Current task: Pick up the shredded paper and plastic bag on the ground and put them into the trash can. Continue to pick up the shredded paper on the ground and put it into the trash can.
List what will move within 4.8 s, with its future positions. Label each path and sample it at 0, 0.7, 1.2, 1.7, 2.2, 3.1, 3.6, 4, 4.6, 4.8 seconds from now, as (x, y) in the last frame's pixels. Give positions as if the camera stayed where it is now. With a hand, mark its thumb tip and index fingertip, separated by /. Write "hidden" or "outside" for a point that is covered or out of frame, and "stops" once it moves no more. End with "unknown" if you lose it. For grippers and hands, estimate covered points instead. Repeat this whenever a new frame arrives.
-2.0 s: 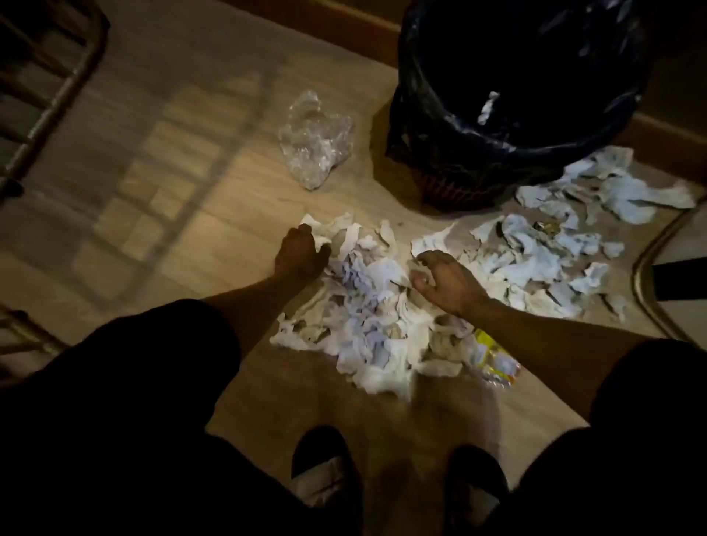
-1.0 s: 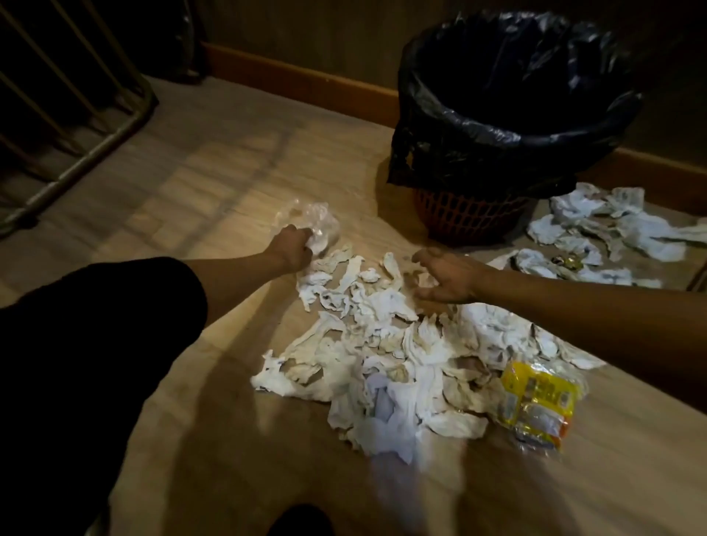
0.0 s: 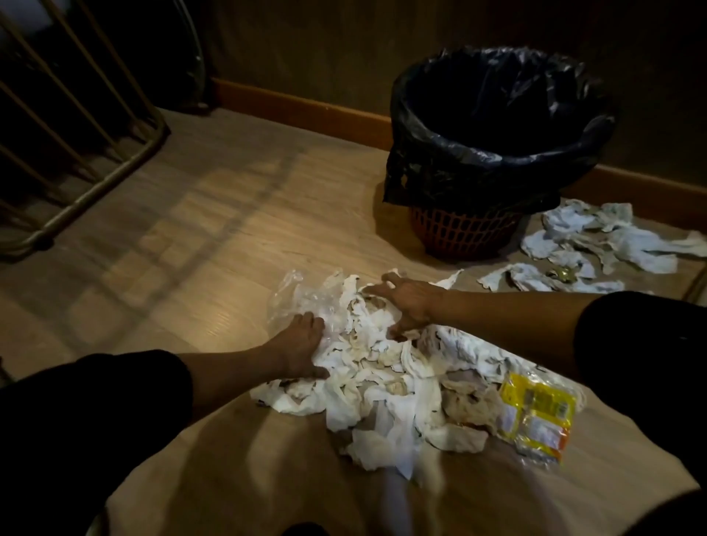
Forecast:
clear plastic bag: (300, 301) (336, 262) (369, 36) (435, 47) (470, 135) stops
bunch of shredded white paper: (351, 337) (336, 286) (408, 86) (504, 59) hidden hidden hidden hidden hidden hidden
small wad of white paper: (381, 309) (395, 273) (511, 94) (547, 136) hidden hidden hidden hidden hidden hidden
bunch of long white paper strips: hidden (321, 365) (321, 365) (321, 365) (321, 365) (315, 336) (331, 313) (344, 312) (348, 340) (364, 349)
torn white paper wad: hidden hidden hidden hidden hidden (409, 348) (409, 348) (409, 348) (413, 324) (419, 290)
left hand: (329, 376)/(319, 328) (336, 284)/(324, 256) (389, 64)/(383, 50) (520, 46)/(462, 3) (445, 115)/(432, 104) (279, 394)/(274, 342) (331, 322)/(324, 291) (354, 344)/(366, 288) (351, 332)/(354, 319) (366, 342)/(373, 332)
right hand: (390, 334)/(370, 290) (411, 274)/(406, 256) (530, 104)/(537, 97) (594, 86)/(604, 68) (558, 105)/(555, 92) (385, 302)/(374, 277) (397, 297)/(403, 291) (401, 311)/(397, 302) (419, 306)/(413, 298) (442, 288)/(432, 277)

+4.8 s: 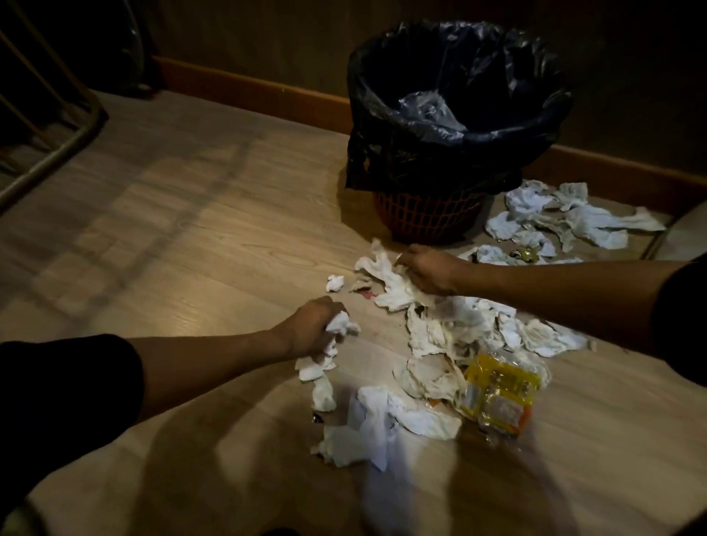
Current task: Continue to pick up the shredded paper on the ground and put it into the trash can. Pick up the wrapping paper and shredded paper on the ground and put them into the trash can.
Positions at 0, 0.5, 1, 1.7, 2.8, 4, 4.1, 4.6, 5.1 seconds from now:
bunch of long white paper strips: (329, 343) (373, 410) (350, 361) (344, 373) outside hidden hidden hidden hidden
torn white paper wad: (387, 277) (396, 297) (396, 299) (406, 278) (470, 90) hidden hidden hidden hidden
paper scrap with purple print: hidden hidden hidden hidden (315, 333) (315, 333) (315, 333) (324, 323) (358, 315)
left hand: (334, 335)/(340, 324) (355, 446)/(402, 421) (341, 360)/(341, 336) (322, 378)/(327, 366) (388, 19)/outside (322, 280)/(339, 233) (311, 305)/(344, 254) (327, 331)/(332, 310) (361, 309)/(370, 283)
right hand: (409, 274)/(399, 264) (428, 311)/(408, 305) (433, 309)/(417, 299) (446, 295)/(428, 286) (503, 58)/outside (425, 263)/(425, 254) (425, 274)/(419, 259) (375, 305)/(364, 289) (433, 294)/(430, 284)

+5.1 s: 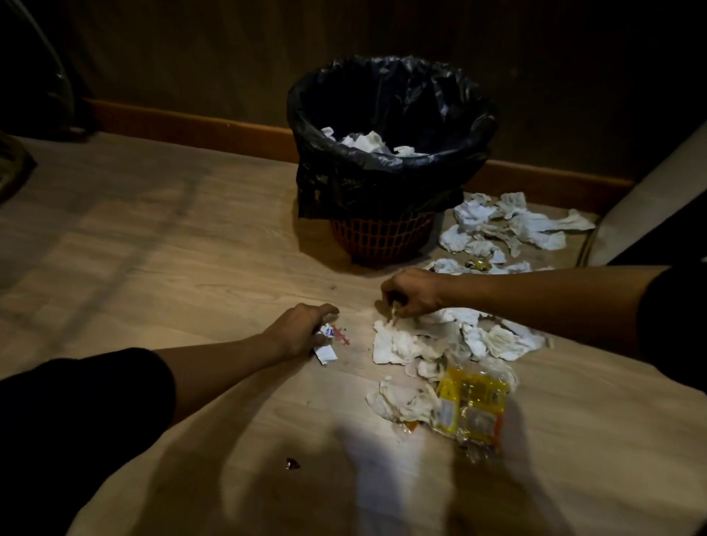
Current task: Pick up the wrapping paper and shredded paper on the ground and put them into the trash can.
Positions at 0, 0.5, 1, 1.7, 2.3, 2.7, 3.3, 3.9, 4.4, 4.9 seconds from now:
yellow snack wrapper: (471, 407) (471, 407) (471, 407) (471, 407) (481, 425) (464, 411) (412, 336) (412, 214) (428, 55) (392, 132)
paper scrap with purple print: (325, 345) (332, 343) (336, 345) (395, 356) hidden hidden hidden hidden hidden hidden
clump of stained shredded paper: (414, 340) (412, 349) (418, 342) (461, 325) (468, 325) (473, 330) (486, 329) (520, 302) (544, 293) (523, 178)
left hand: (327, 338)/(333, 310) (327, 336)/(331, 328) (322, 346)/(328, 328) (386, 347)/(393, 342) (462, 443)/(479, 377) (445, 417)/(463, 399) (387, 338)/(413, 331) (375, 229)/(402, 213) (404, 67)/(420, 48) (394, 80)/(405, 53)
right hand: (396, 313)/(393, 303) (401, 353)/(392, 334) (402, 341)/(391, 329) (475, 353)/(454, 331) (473, 345)/(451, 325) (468, 339)/(449, 326) (475, 313)/(463, 297) (514, 267)/(498, 249) (517, 269)/(504, 249) (527, 156)/(535, 130)

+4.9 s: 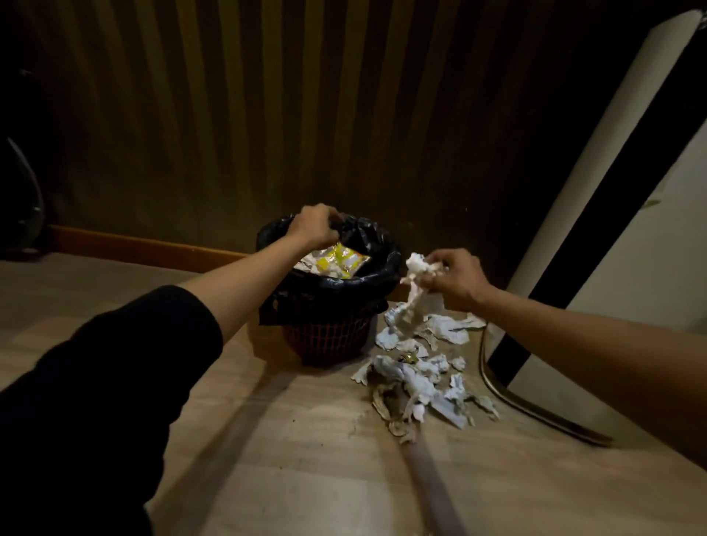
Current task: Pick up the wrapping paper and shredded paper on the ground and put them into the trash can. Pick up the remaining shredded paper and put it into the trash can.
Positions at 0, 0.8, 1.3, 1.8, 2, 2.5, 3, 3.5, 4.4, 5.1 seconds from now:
clump of stained shredded paper: (418, 293) (355, 255) hidden hidden hidden hidden hidden hidden hidden hidden
bunch of shredded white paper: (398, 387) (398, 387) (398, 387) (398, 387) (398, 387) (398, 387) (398, 387) (398, 387) (406, 396) (395, 411)
small clear plastic scrap: outside outside outside outside outside (415, 534) (361, 518) hidden hidden hidden
left hand: (335, 234)/(341, 219) (301, 244)/(304, 242) (357, 306)/(361, 299) (385, 368)/(378, 356) (389, 394)/(379, 371) (436, 526)/(429, 502) (359, 513)/(373, 518) (351, 453)/(336, 456) (389, 403)/(387, 381) (377, 402)/(377, 391)
right hand: (419, 279)/(422, 265) (370, 223)/(372, 203) (438, 261)/(433, 258) (423, 332)/(424, 332) (419, 348)/(417, 340) (452, 384)/(448, 383) (435, 389)/(436, 386) (415, 383)/(408, 359) (449, 403)/(440, 388) (447, 370)/(442, 363)

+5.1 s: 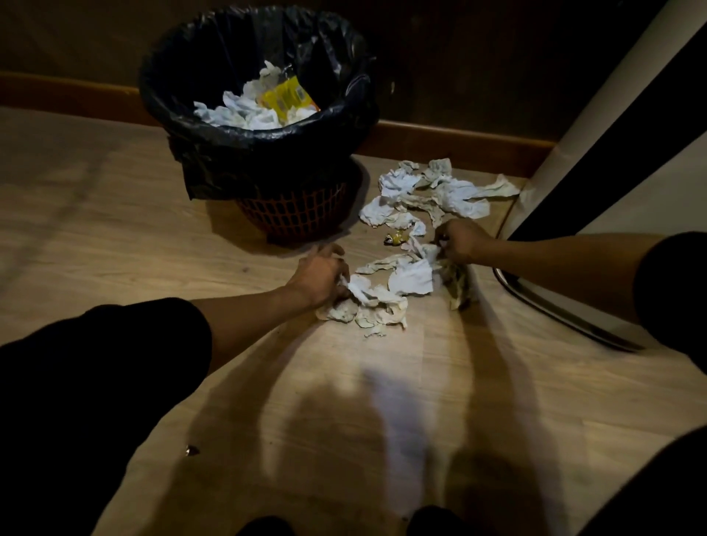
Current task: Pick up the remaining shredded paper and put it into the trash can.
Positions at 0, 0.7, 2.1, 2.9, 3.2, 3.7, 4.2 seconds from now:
bunch of shredded white paper: (367, 302) (389, 296) (381, 254) (366, 277) (355, 277) (339, 284) (339, 288)
bunch of crumpled beige paper: (447, 269) (432, 266) (436, 241) (424, 266) (432, 257) stops
left hand: (343, 292)/(345, 280) (392, 339)/(408, 290) (384, 260)/(375, 253) (365, 301)/(376, 284) (343, 283)/(353, 264) (347, 311)/(322, 287) (343, 337)/(341, 266)
right hand: (443, 256)/(440, 246) (424, 265)/(410, 252) (430, 248)/(422, 223) (455, 263)/(436, 258) (459, 246)/(436, 237) (452, 246)/(432, 233) (452, 250)/(433, 238)

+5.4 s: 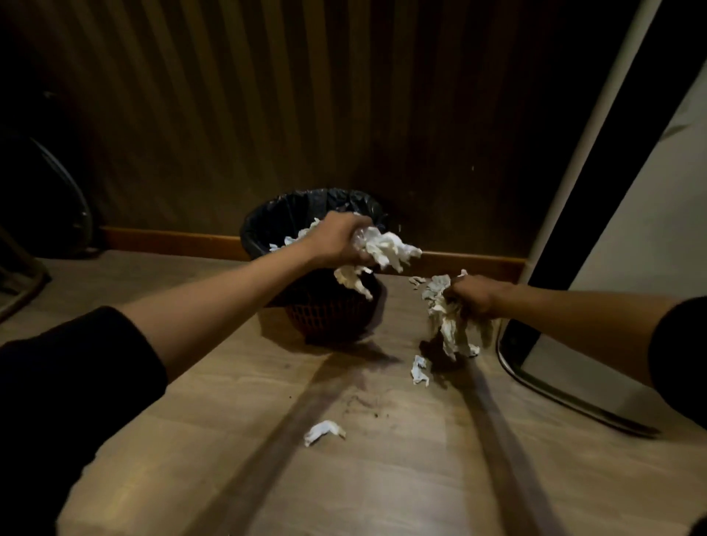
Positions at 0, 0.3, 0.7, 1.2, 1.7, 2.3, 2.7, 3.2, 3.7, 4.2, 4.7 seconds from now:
bunch of shredded white paper: (378, 253) (331, 203) (306, 244) (306, 244) hidden hidden hidden hidden hidden hidden hidden
bunch of crumpled beige paper: (453, 317) (432, 305) (420, 242) (333, 185) (324, 240) stops
curved white paper scrap: (324, 431) (324, 431) (324, 431) (324, 431) (324, 431) (324, 431) (325, 431) (374, 376) (421, 311) (439, 302) (418, 305)
small white paper scrap: (421, 370) (421, 370) (421, 370) (421, 370) (421, 370) (421, 370) (417, 367) (439, 351) (464, 353) (460, 352) (456, 314)
left hand: (371, 260)/(367, 227) (324, 215)/(318, 198) (306, 220)/(301, 196) (259, 244)/(259, 242) (285, 307)/(283, 306) (307, 430)/(330, 406) (322, 431)/(329, 426) (377, 381)/(371, 371) (420, 311)/(418, 308) (438, 296)/(435, 299) (416, 303)/(415, 287)
right hand: (461, 309)/(449, 302) (440, 297)/(435, 280) (421, 233)/(426, 217) (332, 167)/(331, 162) (364, 202)/(361, 191) (431, 340)/(423, 325) (428, 375)/(414, 360) (440, 356)/(439, 343) (465, 355)/(471, 351) (467, 358)/(463, 352) (459, 314)/(465, 306)

